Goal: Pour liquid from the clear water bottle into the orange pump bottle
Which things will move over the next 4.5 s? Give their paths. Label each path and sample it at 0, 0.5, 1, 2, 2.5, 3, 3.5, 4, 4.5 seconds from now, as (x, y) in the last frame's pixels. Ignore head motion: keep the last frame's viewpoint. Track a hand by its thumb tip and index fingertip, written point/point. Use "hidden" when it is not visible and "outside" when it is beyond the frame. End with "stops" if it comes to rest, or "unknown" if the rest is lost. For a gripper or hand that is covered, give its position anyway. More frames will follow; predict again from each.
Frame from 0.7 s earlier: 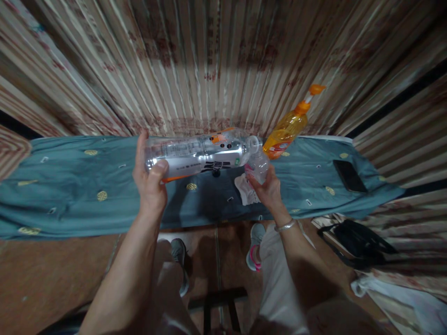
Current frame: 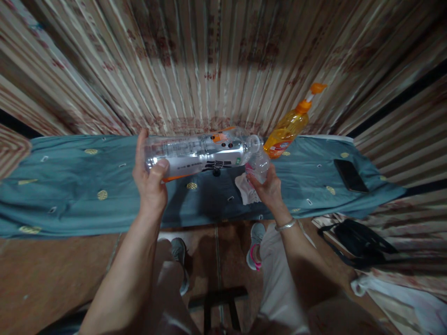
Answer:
left hand: (167, 166)/(147, 130) (168, 167)/(147, 129) (167, 166)/(147, 131) (167, 167)/(146, 132) (164, 167)/(144, 132) (160, 168)/(142, 133) stops

